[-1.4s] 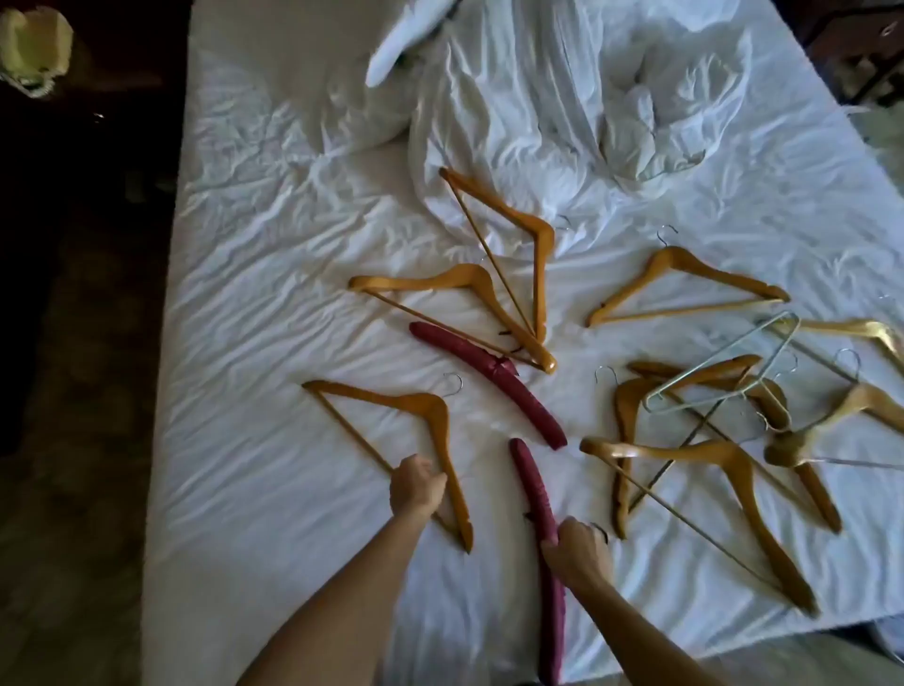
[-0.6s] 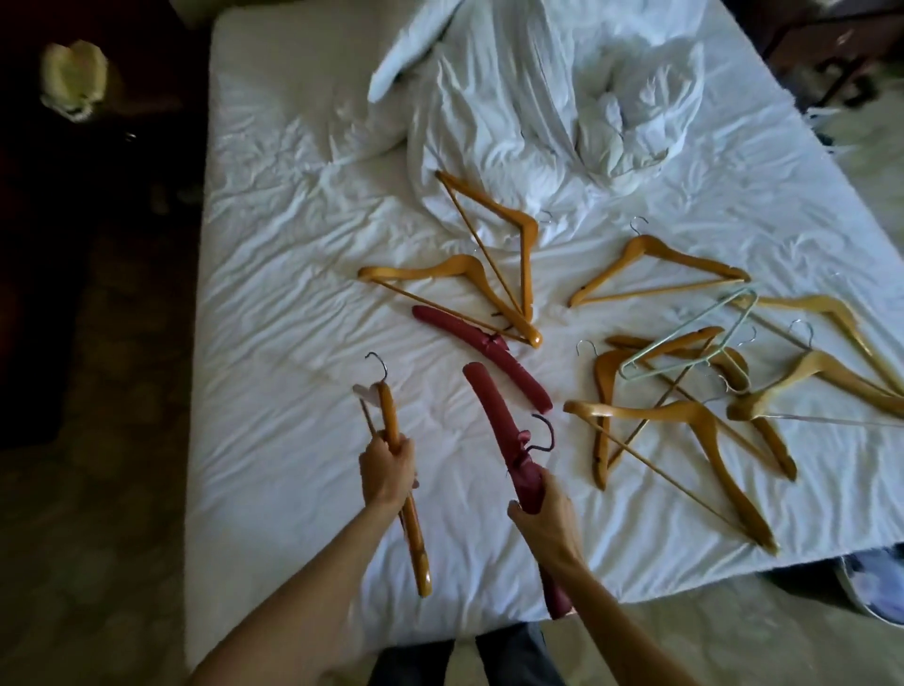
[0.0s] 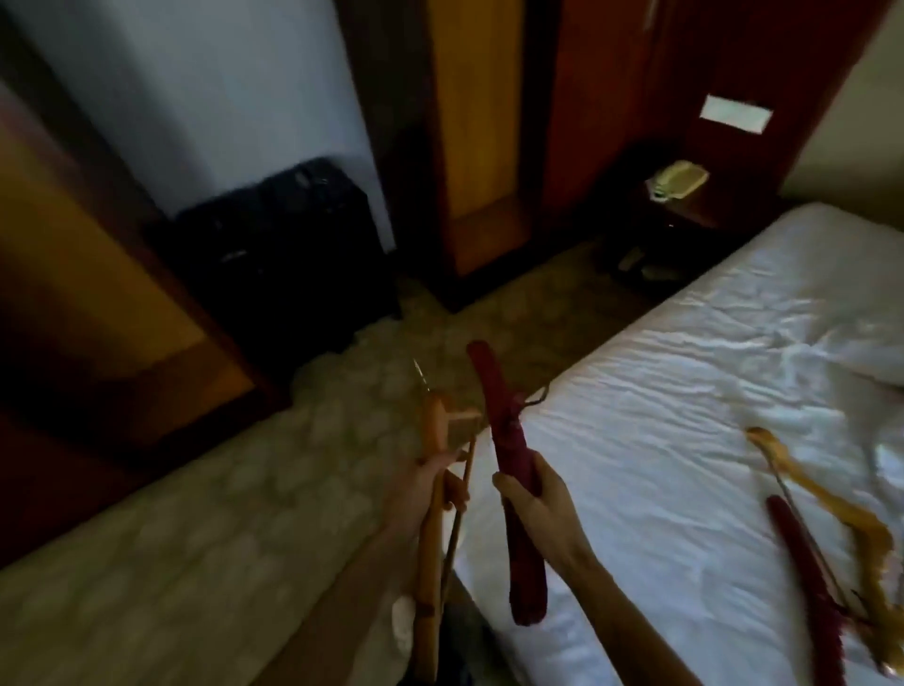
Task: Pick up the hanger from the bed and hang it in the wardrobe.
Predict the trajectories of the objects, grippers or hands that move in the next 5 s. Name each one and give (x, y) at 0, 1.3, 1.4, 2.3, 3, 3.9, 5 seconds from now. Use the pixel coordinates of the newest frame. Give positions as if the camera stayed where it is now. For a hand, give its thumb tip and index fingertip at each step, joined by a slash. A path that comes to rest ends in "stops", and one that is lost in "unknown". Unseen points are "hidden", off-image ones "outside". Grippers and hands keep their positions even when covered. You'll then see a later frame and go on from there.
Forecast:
slim wooden hanger: (434, 467) outside outside outside outside outside hidden
red padded hanger: (511, 453) outside outside outside outside hidden hidden
left hand: (449, 457)/(463, 468) outside outside outside outside (41, 192)/(45, 189) (114, 473)/(106, 476)
right hand: (494, 478)/(497, 469) outside outside outside outside (34, 180)/(28, 175) outside

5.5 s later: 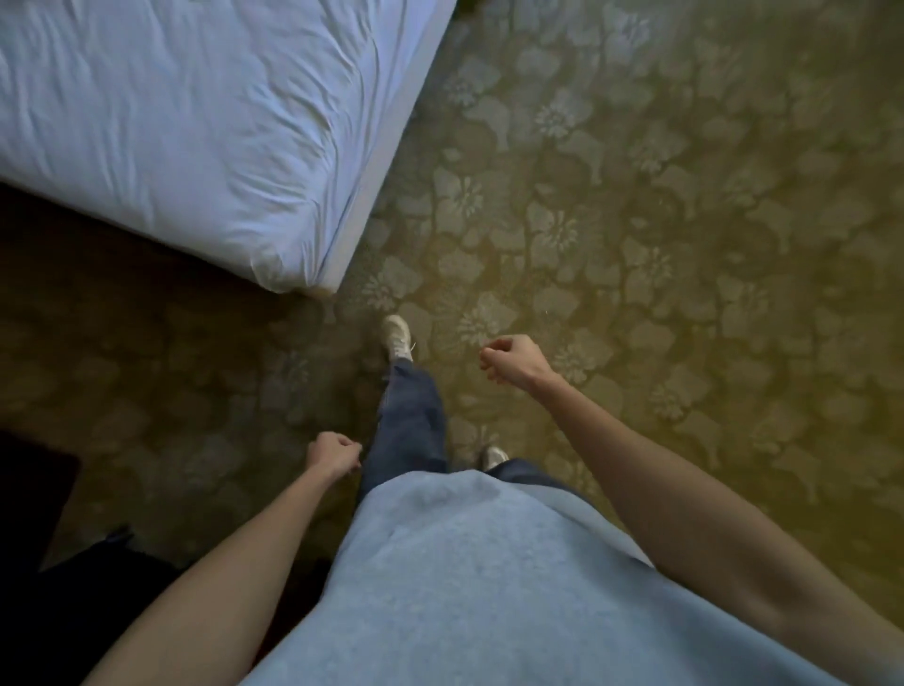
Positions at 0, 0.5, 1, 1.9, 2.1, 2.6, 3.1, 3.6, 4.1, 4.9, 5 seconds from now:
left hand: (354, 450)/(361, 462) (350, 163)/(355, 171) outside outside outside outside outside outside outside outside outside
right hand: (485, 353)/(479, 358) (490, 203)/(483, 212) (566, 36)/(565, 31) outside outside outside outside outside outside outside outside

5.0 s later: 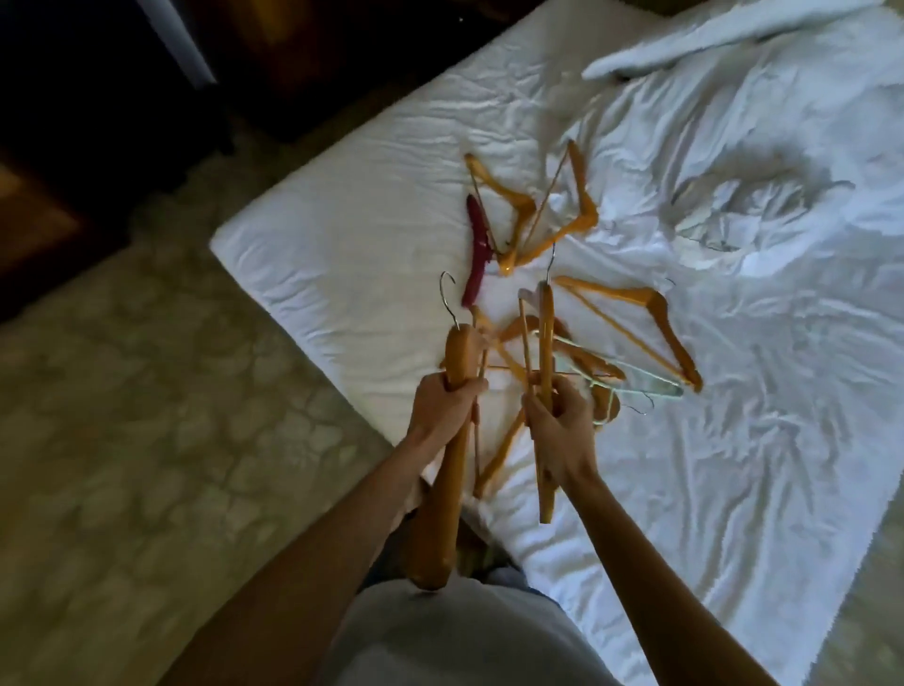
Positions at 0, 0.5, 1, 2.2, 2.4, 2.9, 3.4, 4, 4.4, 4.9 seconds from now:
wide-shouldered wooden hanger: (460, 385) (167, 376) outside outside outside outside outside outside outside outside
slim light wooden hanger: (545, 368) (230, 320) outside outside outside outside outside outside outside outside
left hand: (483, 380)/(480, 406) (173, 358)/(181, 364) outside outside outside outside outside outside outside outside
right hand: (528, 394)/(526, 388) (196, 342)/(184, 336) outside outside outside outside outside outside outside outside

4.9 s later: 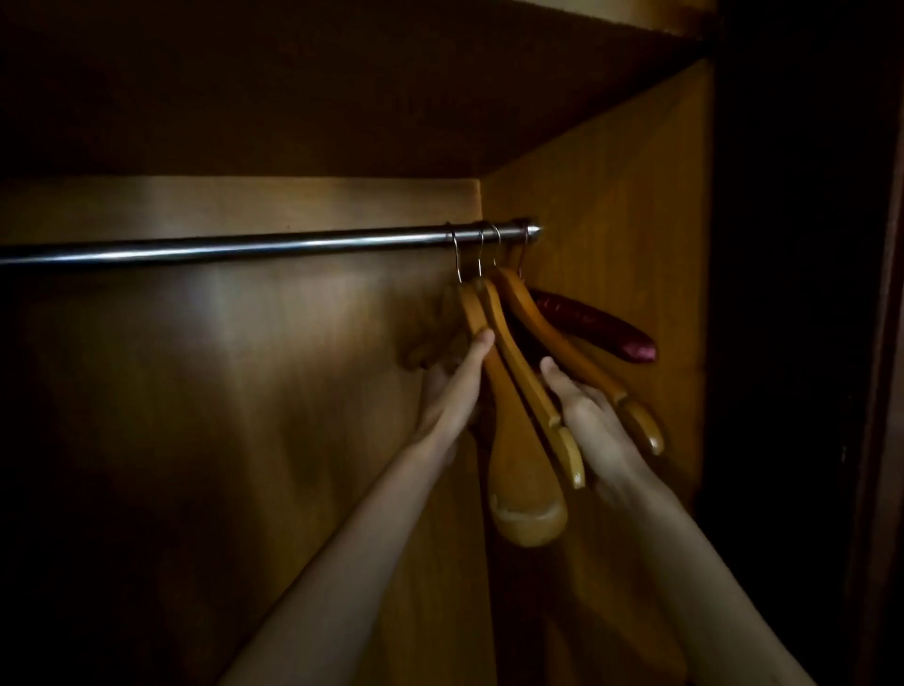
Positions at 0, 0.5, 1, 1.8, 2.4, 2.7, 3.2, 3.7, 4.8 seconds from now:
wide-shouldered wooden hanger: (494, 361) (513, 434) hidden hidden hidden hidden hidden hidden hidden
slim light wooden hanger: (520, 361) (548, 409) hidden hidden hidden hidden hidden hidden hidden
left hand: (491, 332)/(495, 352) (545, 674)/outside outside unknown
right hand: (541, 363)/(514, 390) (566, 650)/outside outside unknown

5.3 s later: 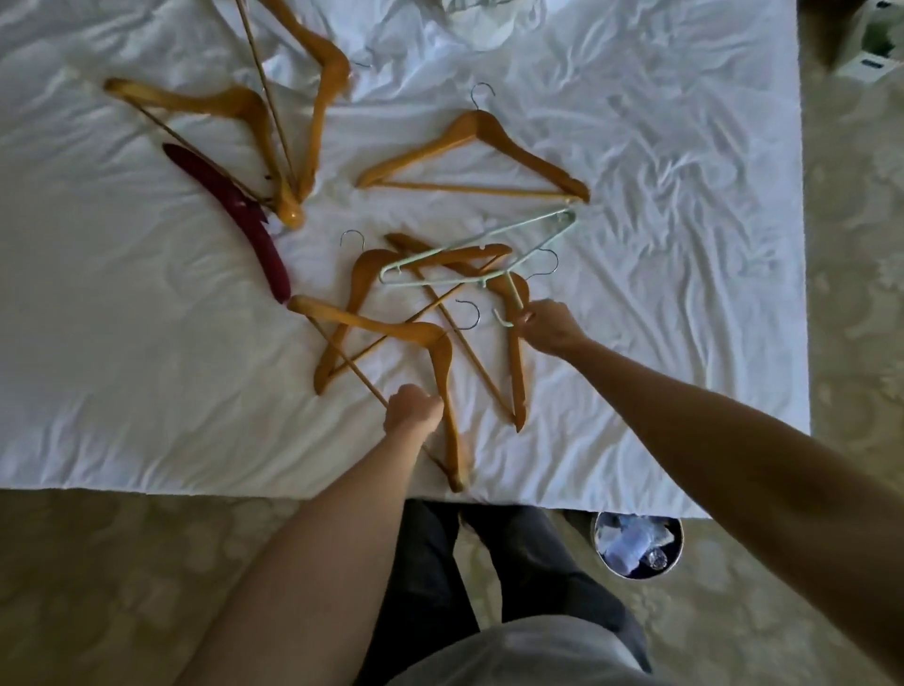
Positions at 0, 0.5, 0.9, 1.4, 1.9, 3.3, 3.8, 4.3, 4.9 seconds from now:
wide-shouldered wooden hanger: (434, 339) (433, 342) (426, 352) (437, 331) (449, 322) outside outside hidden hidden
pale green plastic hanger: (487, 255) (492, 263) (494, 229) (530, 196) (557, 218) outside outside outside hidden
left hand: (435, 398)/(435, 412) (449, 371)/(436, 372) (452, 382)/(445, 389) (462, 361)/(455, 367) (473, 350)/(461, 366) outside outside unknown
right hand: (523, 325)/(520, 331) (522, 274)/(516, 269) (547, 263)/(544, 259) (552, 260)/(550, 251) (588, 240)/(583, 239) outside outside unknown

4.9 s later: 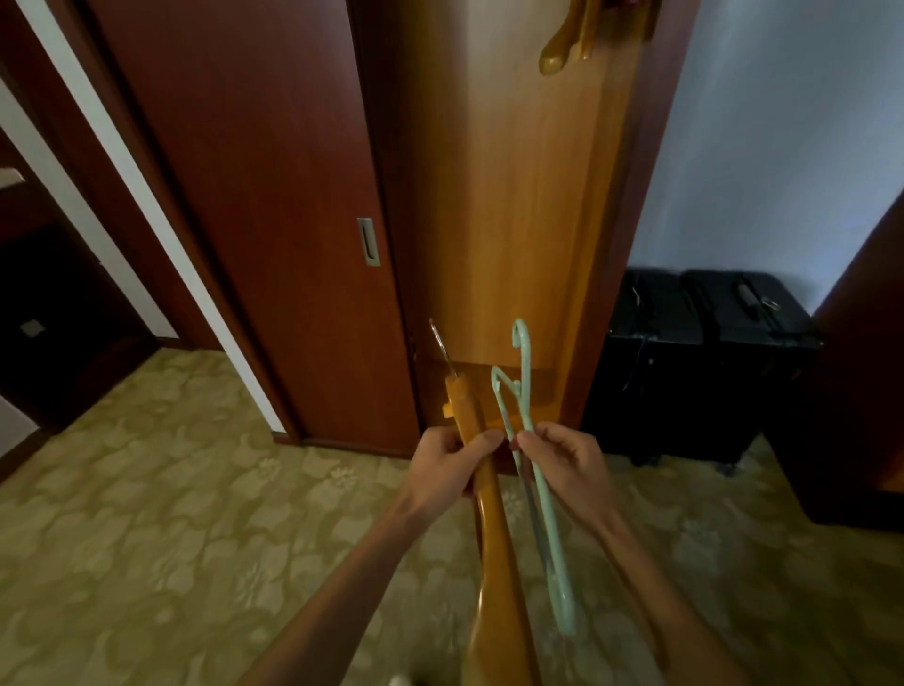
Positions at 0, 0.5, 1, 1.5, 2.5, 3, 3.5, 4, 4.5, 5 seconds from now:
wide-shouldered wooden hanger: (475, 441) (431, 256) (453, 137) (475, 40) outside outside (547, 11) (547, 11) hidden hidden
pale green plastic hanger: (530, 446) (460, 266) (470, 150) (498, 47) outside outside (562, 3) hidden hidden hidden
left hand: (499, 429)/(495, 462) (443, 243)/(437, 274) (463, 125)/(462, 147) (485, 20)/(483, 45) outside outside (530, 19)/(539, 40) (527, 255)/(522, 252) (501, 353)/(498, 351) (469, 415)/(463, 413)
right hand: (518, 435)/(511, 453) (454, 258)/(447, 266) (464, 134)/(462, 147) (495, 29)/(488, 39) outside outside (556, 42)/(550, 59) (531, 240)/(525, 247) (502, 373)/(494, 371) (371, 433)/(369, 431)

